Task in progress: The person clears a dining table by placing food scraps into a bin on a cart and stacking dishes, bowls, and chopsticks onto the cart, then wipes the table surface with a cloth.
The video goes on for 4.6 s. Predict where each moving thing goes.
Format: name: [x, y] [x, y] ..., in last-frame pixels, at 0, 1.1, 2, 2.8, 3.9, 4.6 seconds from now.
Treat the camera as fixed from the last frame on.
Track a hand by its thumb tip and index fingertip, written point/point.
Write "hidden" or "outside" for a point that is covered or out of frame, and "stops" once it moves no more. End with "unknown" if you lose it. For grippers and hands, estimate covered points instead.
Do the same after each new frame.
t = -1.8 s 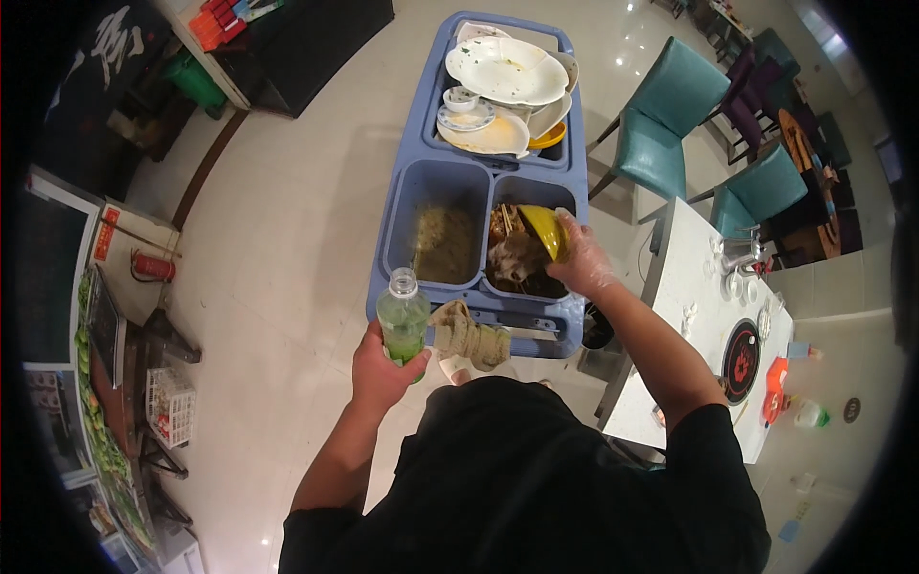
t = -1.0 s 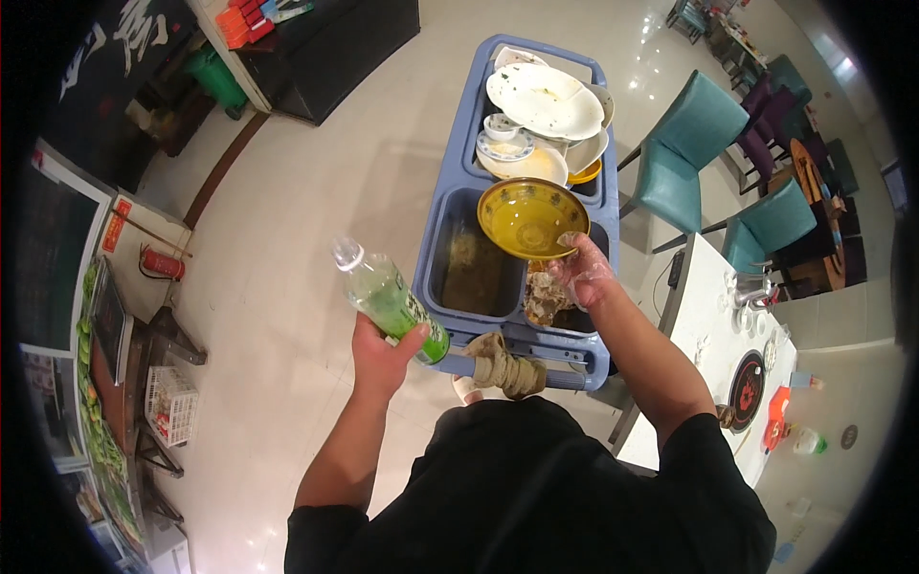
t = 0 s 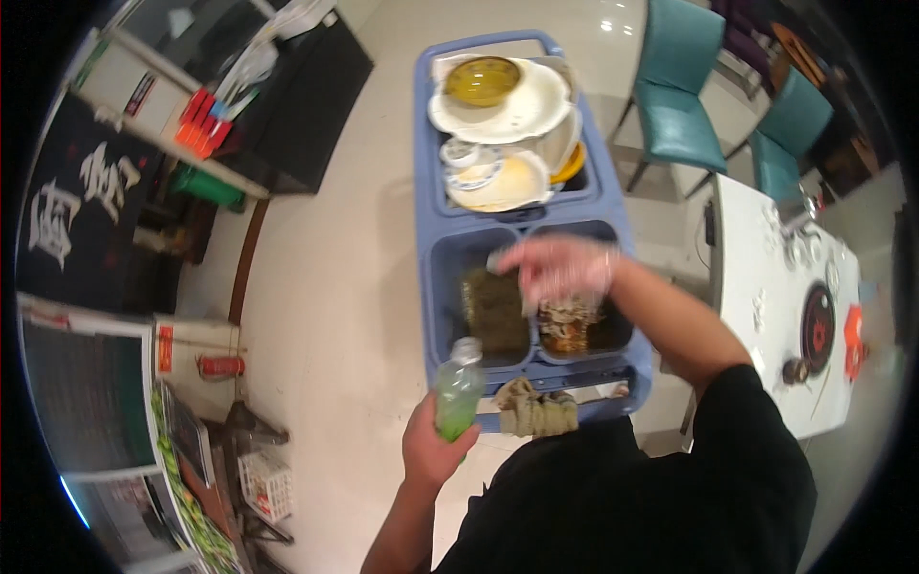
green plastic bottle: [458, 392] [601, 216] hidden hidden hidden hidden
blue service cart: [524, 230] [512, 233] [506, 226] [524, 237] [542, 231] [501, 226]
small white bowl with spoon: [794, 253] [794, 253] [794, 253] [794, 253] [790, 268] [719, 259]
small white cup: [813, 247] [813, 247] [813, 247] [813, 247] [806, 266] [731, 226]
left hand: [475, 429]/[443, 394] [579, 424]/[570, 413] [575, 417]/[563, 408] [589, 411]/[580, 388] [581, 422]/[567, 412] [607, 410]/[589, 405]
right hand: [534, 288]/[509, 260] [606, 243]/[611, 241] [638, 302]/[639, 296] [758, 363]/[756, 359] [792, 276]/[792, 275] [730, 259]/[725, 249]

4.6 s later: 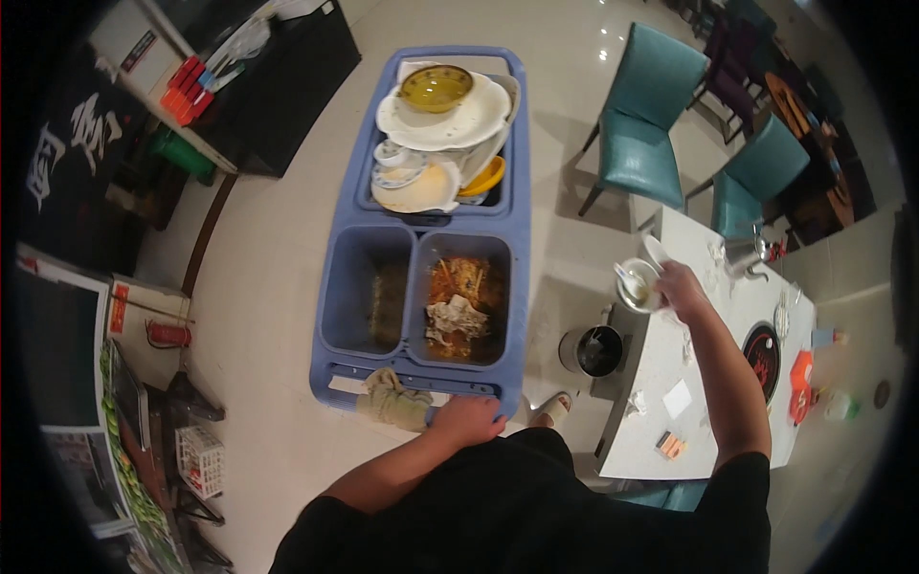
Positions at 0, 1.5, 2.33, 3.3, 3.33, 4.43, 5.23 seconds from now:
blue service cart: [428, 230] [448, 234] [444, 230] [438, 226] stops
small white bowl with spoon: [638, 284] [435, 121] stops
small white cup: [656, 253] [471, 112] stops
blue-rimmed plate with spoon: [781, 319] [781, 319] [781, 319] [781, 319] [781, 319] [772, 327] [674, 382]
bunch of wooden chopsticks: [783, 317] [783, 317] [783, 317] [781, 305] [781, 305] [771, 352] [695, 377]
left hand: [503, 420]/[487, 412] [490, 413]/[482, 398] [479, 410]/[468, 392] [501, 518]/[496, 515] [503, 518]/[498, 515] [554, 467]/[542, 465] [650, 409]/[651, 407]
right hand: [655, 287]/[652, 277] [636, 446]/[637, 443] [731, 443]/[734, 440] [784, 319]/[784, 318] [784, 317]/[784, 316] [777, 340]/[775, 340] [698, 383]/[698, 380]

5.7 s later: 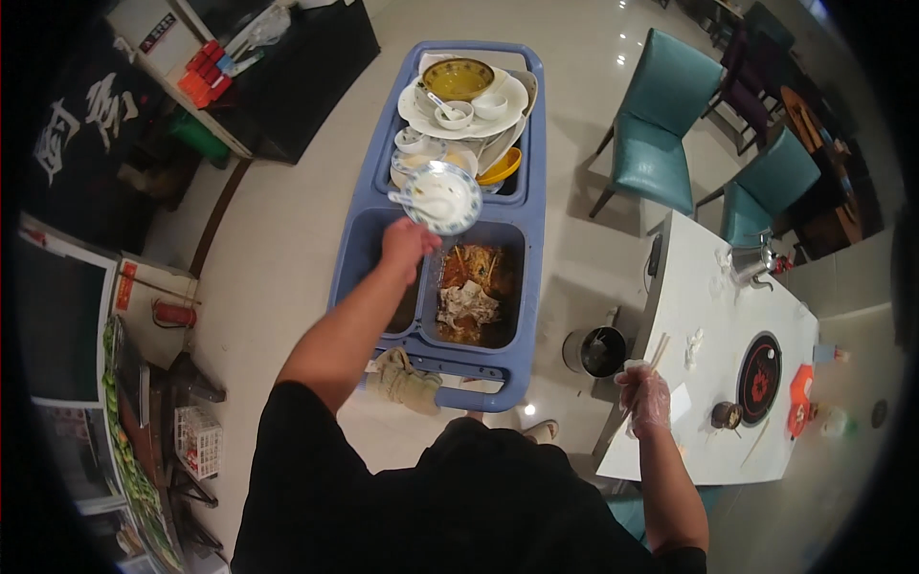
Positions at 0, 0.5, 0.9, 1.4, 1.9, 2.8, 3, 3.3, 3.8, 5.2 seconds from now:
blue-rimmed plate with spoon: [441, 198] [435, 168] [440, 164] [440, 164] [440, 164] hidden hidden hidden hidden hidden
bunch of wooden chopsticks: [646, 377] [507, 306] [475, 300] [475, 300] hidden hidden hidden hidden hidden hidden
beige cleaning cloth: [405, 380] [405, 380] [405, 380] [455, 399] [690, 449] [765, 450] [760, 422] [730, 383] [745, 446] [781, 389]
brown mug: [725, 415] [725, 415] [725, 415] [725, 415] [725, 415] [725, 414] [729, 409] [746, 397] [751, 399] [785, 442]
pair of wooden chopsticks: [755, 443] [755, 443] [755, 443] [755, 443] [755, 443] [755, 443] [743, 450] hidden hidden [690, 418]
left hand: [427, 226]/[432, 226] [423, 186]/[429, 184] [437, 309]/[425, 313] [440, 395]/[449, 384] [643, 506]/[661, 499] [704, 426]/[701, 418] [706, 422]/[703, 420] [720, 411]/[718, 409] [727, 409]/[725, 410] [726, 430]/[725, 425]
right hand: [639, 364]/[626, 371] [508, 303]/[519, 299] [539, 377]/[547, 365] [534, 399]/[529, 392] [705, 473]/[699, 450] [761, 445]/[769, 446] [751, 426]/[761, 422] [725, 397]/[729, 389] [738, 459]/[746, 448] [772, 394]/[779, 387]

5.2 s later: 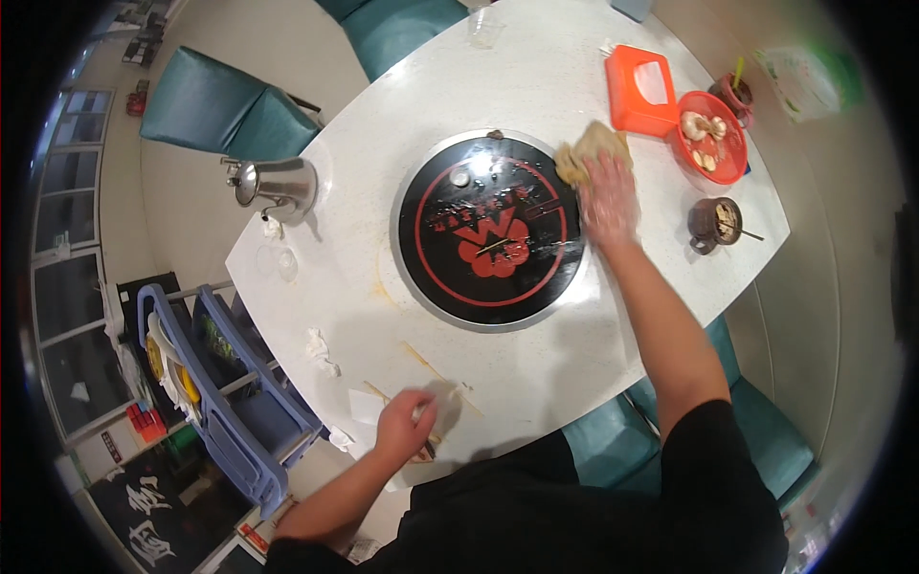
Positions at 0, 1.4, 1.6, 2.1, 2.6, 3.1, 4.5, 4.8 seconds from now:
beige cleaning cloth: [593, 158] [468, 241] [391, 309] [563, 247] [478, 325] [528, 191] [487, 183] [545, 61]
left hand: [439, 406]/[435, 397] [400, 490]/[399, 486] [402, 495]/[401, 490] [388, 497]/[388, 494] [377, 485]/[374, 478] [407, 471]/[384, 453] unknown
right hand: [583, 186]/[586, 158] [475, 262]/[469, 242] [406, 315]/[393, 299] [563, 270]/[569, 248] [491, 335]/[501, 308] [517, 218]/[521, 191] [488, 235]/[476, 198] [556, 73]/[565, 59]

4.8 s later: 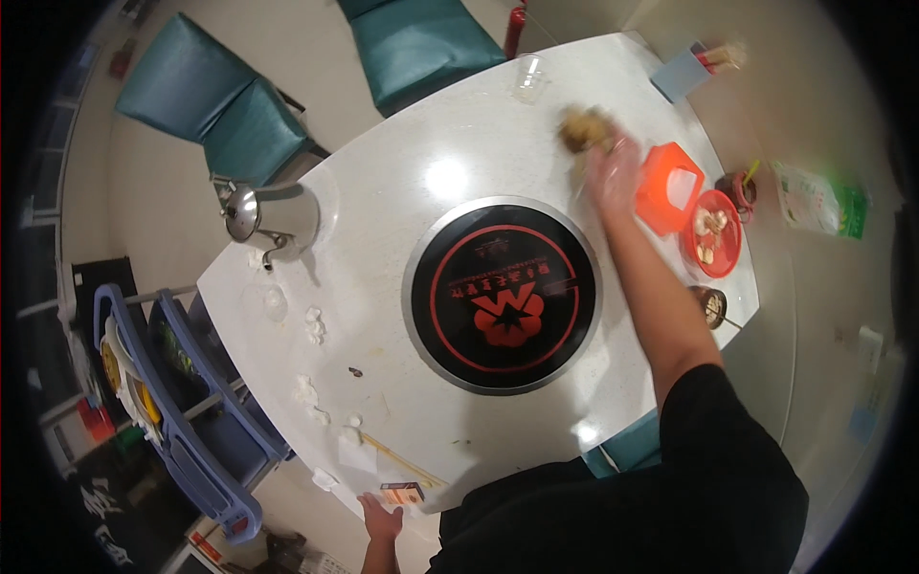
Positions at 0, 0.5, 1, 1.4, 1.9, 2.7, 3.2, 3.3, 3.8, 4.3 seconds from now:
beige cleaning cloth: [586, 133] [495, 69] [349, 270] [590, 221] [361, 295] [414, 358] [421, 346] [420, 352] [454, 351] [374, 382]
clear plastic cup: [531, 79] [510, 101] [352, 334] [376, 423] stops
round black trash bin: hidden hidden hidden hidden hidden hidden [354, 366] [354, 366] [367, 355] [304, 433]
left hand: [402, 510]/[365, 495] [409, 510]/[369, 497] [405, 509]/[367, 494] [406, 507]/[368, 493] [407, 504]/[369, 491] [377, 504]/[368, 499] [347, 424]/[354, 427] [364, 405]/[367, 407] [382, 370]/[383, 371] [322, 445]/[328, 448]
right hand: [595, 149]/[605, 135] [504, 77]/[497, 61] [359, 285]/[344, 274] [585, 225]/[595, 200] [367, 323]/[351, 304] [431, 374]/[417, 352] [429, 364]/[429, 345] [425, 373]/[426, 348] [454, 373]/[463, 347] [380, 394]/[374, 373]

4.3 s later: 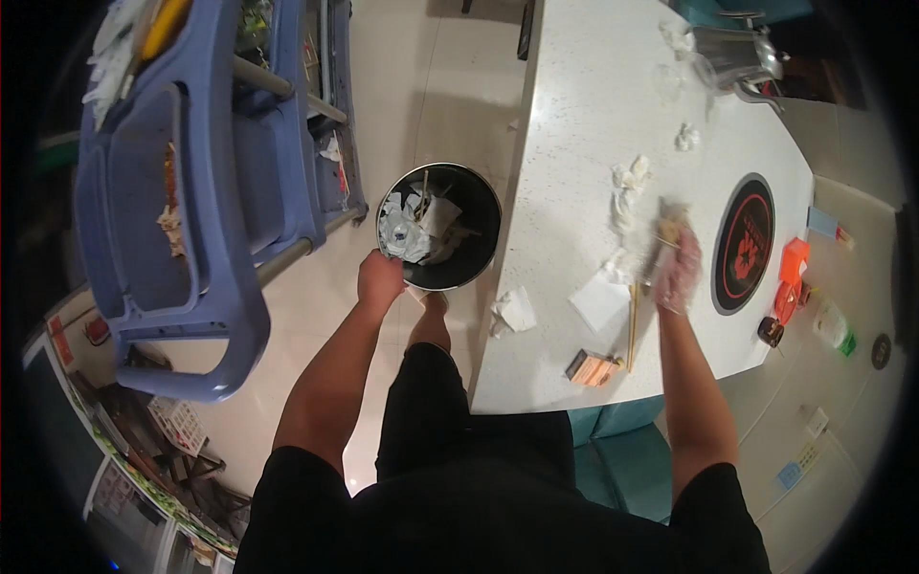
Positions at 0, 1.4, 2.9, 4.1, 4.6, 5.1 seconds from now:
beige cleaning cloth: [671, 230] [668, 347] [628, 356] [651, 308] [718, 323] [695, 306]
round black trash bin: [439, 225] [423, 317] [416, 325] [429, 296] [424, 288] [431, 277]
left hand: [398, 258]/[397, 267] [381, 309]/[378, 307] [358, 345]/[352, 329] [368, 298]/[354, 300] [365, 287]/[349, 287] [372, 281]/[359, 278]
right hand: [672, 244]/[680, 222] [660, 355]/[679, 341] [642, 364]/[652, 340] [631, 333]/[653, 314] [705, 321]/[721, 313] [692, 313]/[704, 294]

